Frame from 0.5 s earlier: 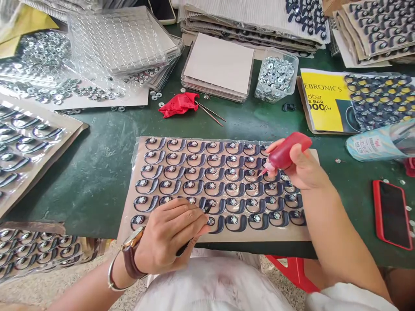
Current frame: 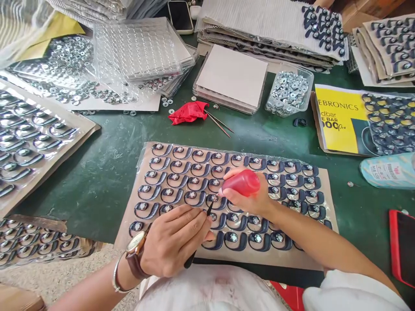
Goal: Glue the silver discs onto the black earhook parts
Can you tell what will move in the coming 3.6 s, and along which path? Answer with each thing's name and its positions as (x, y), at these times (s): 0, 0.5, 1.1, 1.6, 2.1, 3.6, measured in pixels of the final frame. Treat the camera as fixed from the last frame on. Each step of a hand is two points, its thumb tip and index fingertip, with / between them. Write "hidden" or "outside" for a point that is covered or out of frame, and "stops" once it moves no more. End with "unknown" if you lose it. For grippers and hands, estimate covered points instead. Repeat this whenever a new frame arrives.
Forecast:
red glue squeeze bottle: (241, 184) (237, 187) (242, 179) (241, 179) (240, 182) (238, 169)
black tweezers: (207, 214) (210, 213) (210, 211) (210, 209) (184, 224) (213, 192)
left hand: (211, 234)/(214, 224) (212, 232)/(217, 224) (212, 231)/(216, 222) (211, 227)/(216, 219) (204, 212)/(212, 209) (215, 209)/(219, 201)
right hand: (222, 192)/(227, 183) (218, 195)/(223, 190) (224, 183)/(229, 183) (224, 181)/(227, 187) (222, 185)/(226, 189) (220, 175)/(225, 170)

